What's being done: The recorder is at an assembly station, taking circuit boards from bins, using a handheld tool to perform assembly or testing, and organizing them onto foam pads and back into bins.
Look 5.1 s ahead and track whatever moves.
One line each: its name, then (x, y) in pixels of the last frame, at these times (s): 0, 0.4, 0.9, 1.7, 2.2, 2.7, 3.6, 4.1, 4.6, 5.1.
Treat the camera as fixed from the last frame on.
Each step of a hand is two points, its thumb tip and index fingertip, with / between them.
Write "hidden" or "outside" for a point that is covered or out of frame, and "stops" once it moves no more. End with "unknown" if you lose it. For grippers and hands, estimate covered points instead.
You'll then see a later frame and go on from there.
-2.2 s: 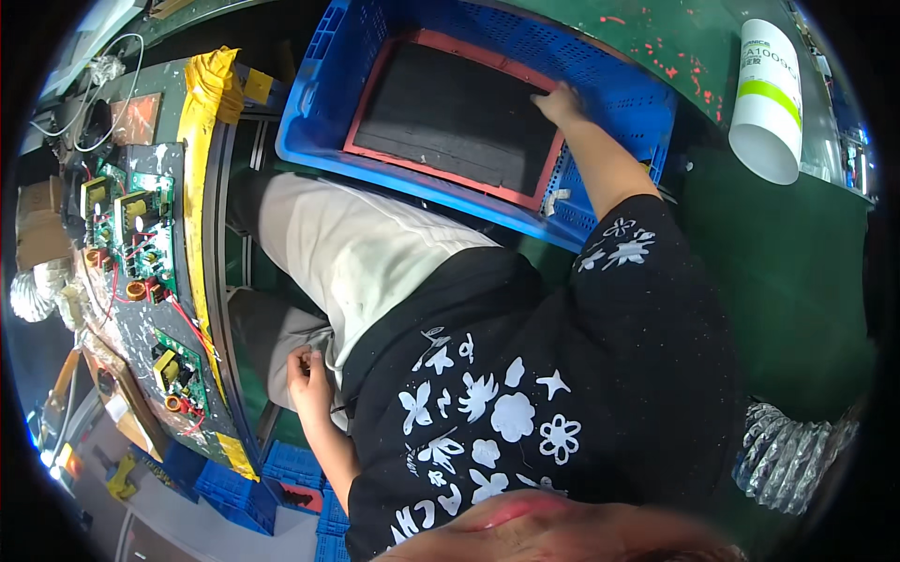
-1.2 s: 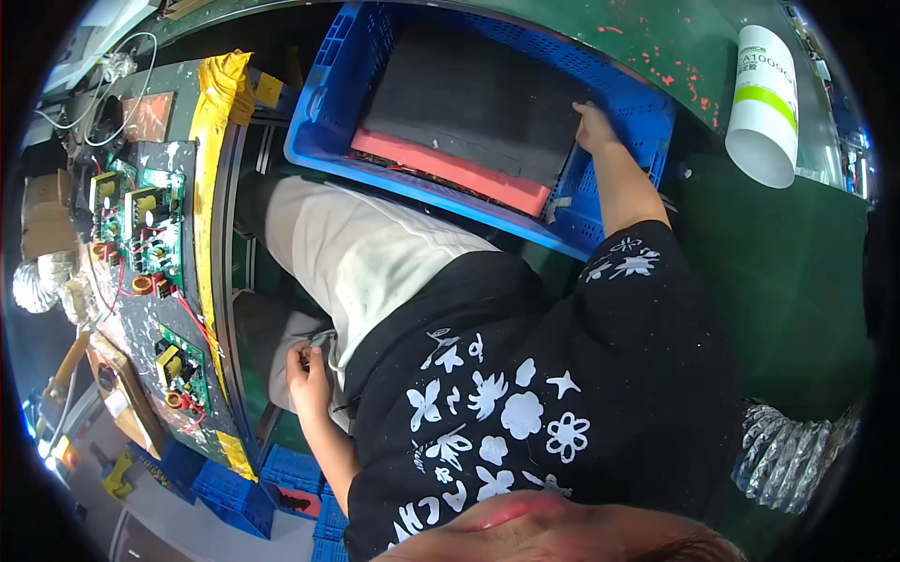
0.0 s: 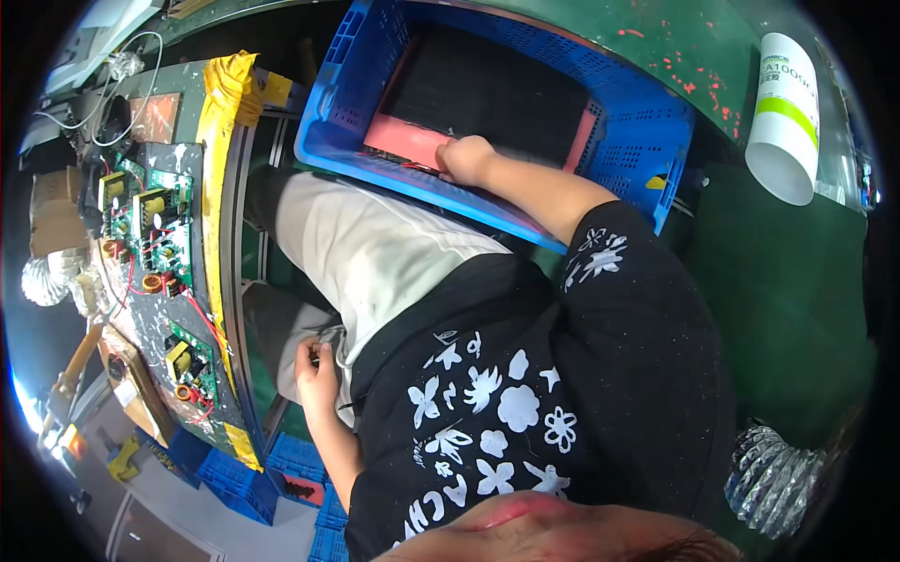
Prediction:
black foam pad: (487, 96) (486, 97) (482, 95) (482, 87) (467, 111) stops
green circuit board with red wires: (190, 365) (190, 365) (190, 365) (190, 365) (190, 365) (190, 365) (256, 148) (400, 132) (395, 141) (294, 197)
left hand: (324, 348)/(319, 344) (327, 352)/(322, 349) (324, 352)/(317, 347) (325, 352)/(316, 346) (333, 341)/(327, 337) (220, 447)/(216, 451) (211, 421)/(206, 429) (210, 428)/(209, 431) (207, 429)/(209, 429) (214, 425)/(211, 430)
right hand: (446, 177)/(450, 166) (448, 176)/(446, 169) (445, 178)/(442, 173) (408, 161)/(390, 153) (428, 157)/(407, 146) (191, 302)/(164, 317) (361, 156)/(305, 155) (438, 141)/(423, 131) (425, 145)/(414, 142) (257, 173)/(238, 161)

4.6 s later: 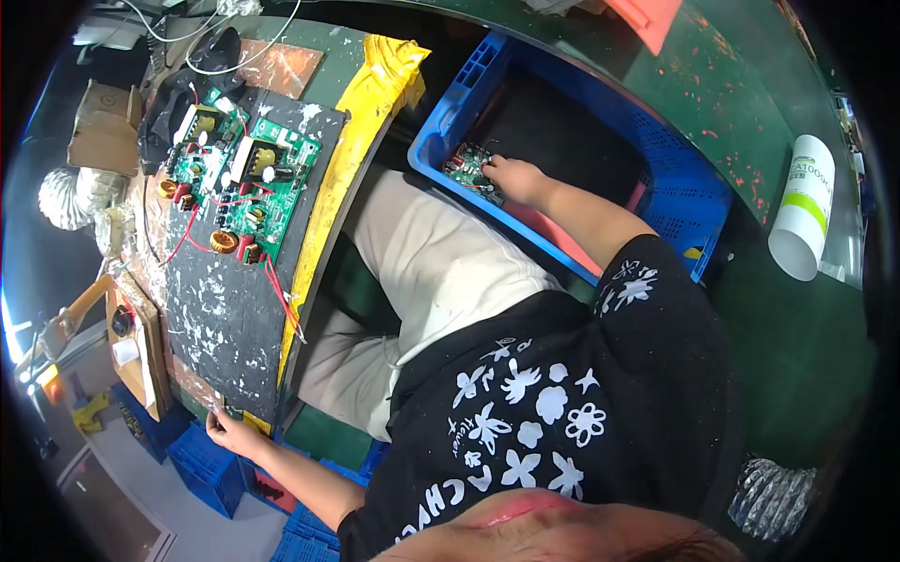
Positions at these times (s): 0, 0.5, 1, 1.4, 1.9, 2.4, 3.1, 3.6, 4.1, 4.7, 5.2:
green circuit board with red wires: (475, 171) (435, 199) hidden hidden hidden hidden hidden hidden hidden hidden hidden
green circuit board with red wires: (262, 194) (262, 194) (250, 252) (240, 334) stops
glue dispenser gun with orange barrel: (59, 330) (59, 330) (59, 330) (75, 323) (96, 314) (129, 431) (132, 411) (128, 383) (131, 395) (141, 434) (142, 441)
left hand: (212, 411)/(212, 411) (221, 408)/(215, 413) (230, 395)/(218, 404) (232, 396)/(215, 404) (234, 396)/(216, 404) (237, 389)/(217, 393) unknown
right hand: (500, 182)/(488, 176) (399, 164)/(381, 145) (255, 232)/(239, 211) (240, 320)/(226, 300) (86, 300)/(73, 284) (154, 388)/(135, 380) (154, 374)/(137, 364) (160, 344)/(133, 343) (165, 358)/(133, 345) (175, 385)/(140, 372) (177, 386)/(141, 372)

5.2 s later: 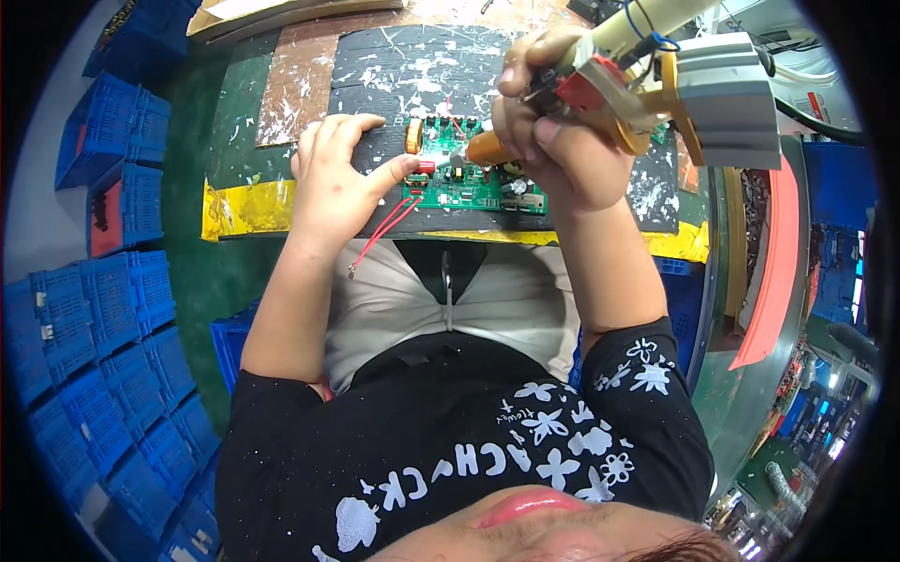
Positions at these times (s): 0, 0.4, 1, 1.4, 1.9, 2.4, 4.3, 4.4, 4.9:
glue dispenser gun with orange barrel: (591, 98) (595, 108) (584, 128) (586, 131) (579, 98) (528, 82) (576, 113) (577, 116) (606, 117)
right hand: (533, 132)/(515, 42) (539, 144)/(519, 51) (535, 163)/(514, 69) (535, 172)/(522, 77) (518, 137)/(503, 44) (461, 123)/(453, 47) (503, 145)/(510, 56) (505, 139)/(525, 57) (534, 119)/(554, 64)

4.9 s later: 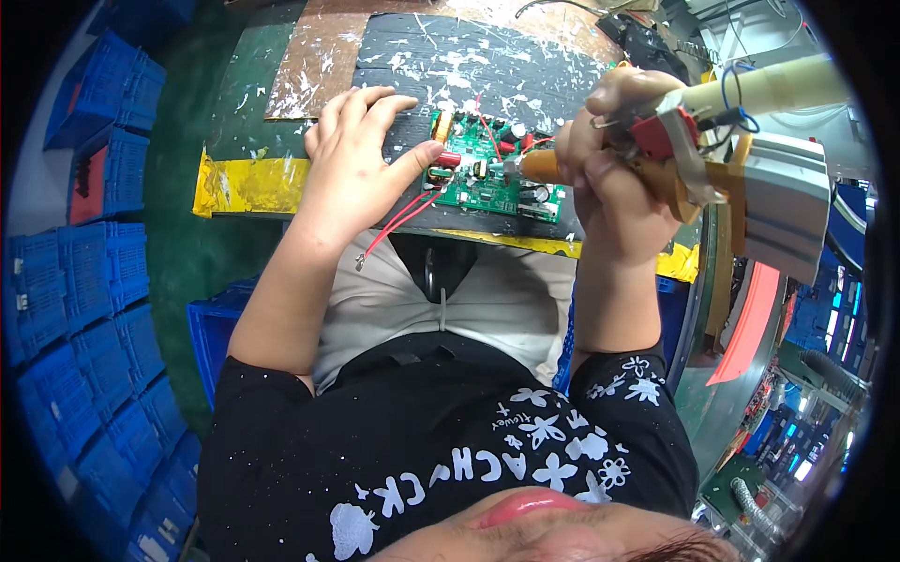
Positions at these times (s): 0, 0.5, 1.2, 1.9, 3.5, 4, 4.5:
glue dispenser gun with orange barrel: (658, 148) (633, 109) (617, 99) (599, 49) (639, 62) (660, 82) (623, 85)
right hand: (589, 136)/(620, 89) (563, 116)/(582, 34) (554, 105)/(569, 31) (564, 35)/outside (600, 76)/(634, 23) (592, 77)/(604, 20) (575, 84)/(573, 40)

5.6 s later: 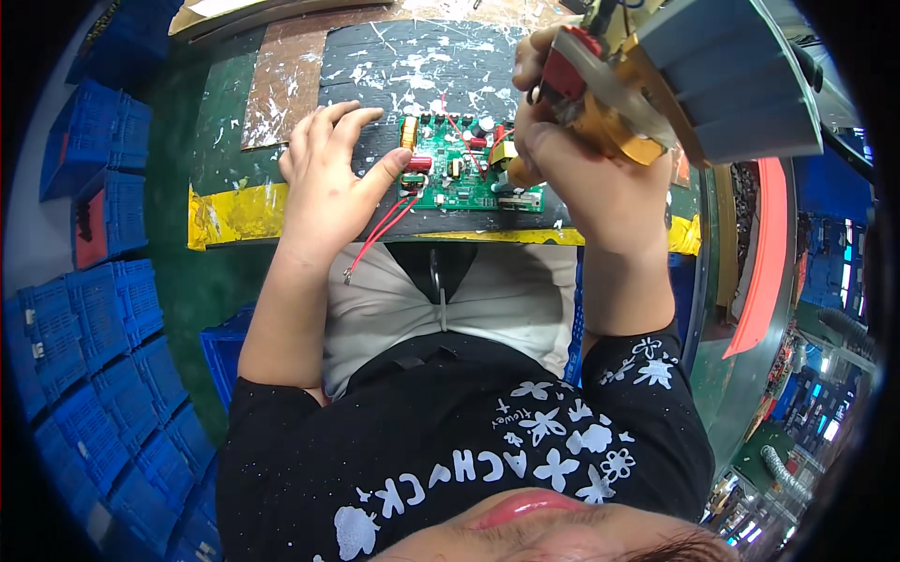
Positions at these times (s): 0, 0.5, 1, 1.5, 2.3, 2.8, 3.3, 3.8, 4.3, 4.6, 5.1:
green circuit board with red wires: (470, 163) (470, 163) (470, 163) (470, 163) (646, 277) (600, 289) (589, 274) (585, 273) (593, 274) (631, 302) (631, 302)
glue dispenser gun with orange barrel: (591, 105) (660, 144) (675, 143) outside outside stops
left hand: (403, 159)/(373, 115) (402, 159)/(372, 115) (400, 156)/(370, 115) (400, 148)/(370, 110) (234, 115)/(258, 97) (226, 111)/(240, 97) (226, 105)/(241, 94) (224, 107)/(240, 95) (232, 111)/(246, 97) (269, 115)/(268, 103) (324, 128)/(313, 111)
right hand: (528, 128)/(526, 44) (597, 146)/(620, 83) (598, 141)/(623, 52) (500, 45)/outside (665, 306)/(672, 296) (608, 298)/(610, 300) (593, 282)/(599, 281) (590, 282)/(594, 282) (594, 287)/(605, 282) (653, 272)/(657, 262) (636, 87)/(642, 75)

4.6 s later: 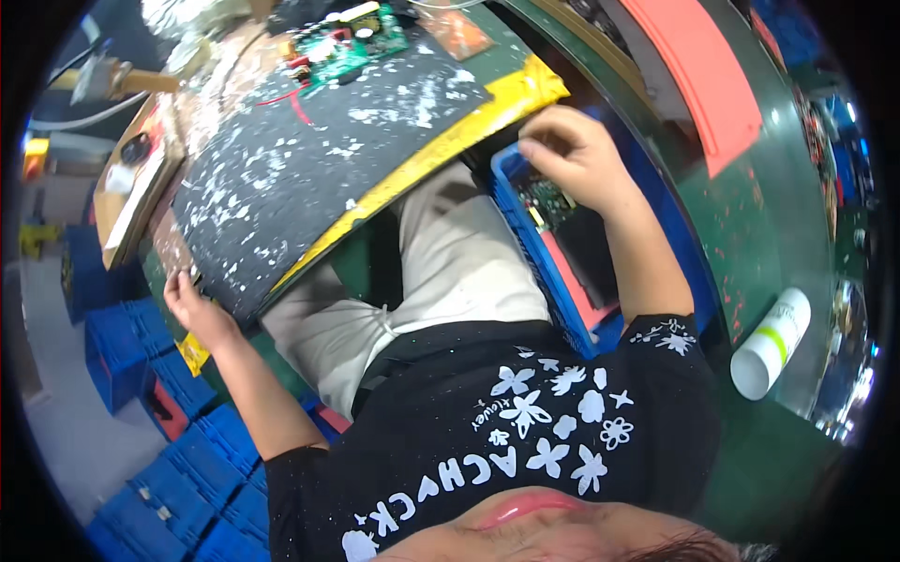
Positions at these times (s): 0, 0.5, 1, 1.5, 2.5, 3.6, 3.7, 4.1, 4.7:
green circuit board with red wires: (345, 46) (341, 43) (266, 206) stops
glue dispenser gun with orange barrel: (101, 79) (101, 79) (101, 79) (167, 114) (149, 178) (169, 146) (152, 158) (160, 170) (151, 180)
left hand: (178, 278)/(176, 269) (206, 262)/(197, 256) (218, 261)/(200, 256) (227, 259)/(203, 251) (255, 268)/(232, 241) stops
right hand: (522, 152)/(523, 139) (360, 28)/(365, 10) (295, 185)/(290, 153) (140, 107)/(130, 93) (178, 174)/(158, 166) (195, 149)/(177, 126) (203, 154)/(172, 143) (210, 162)/(170, 137) (219, 165)/(171, 137)

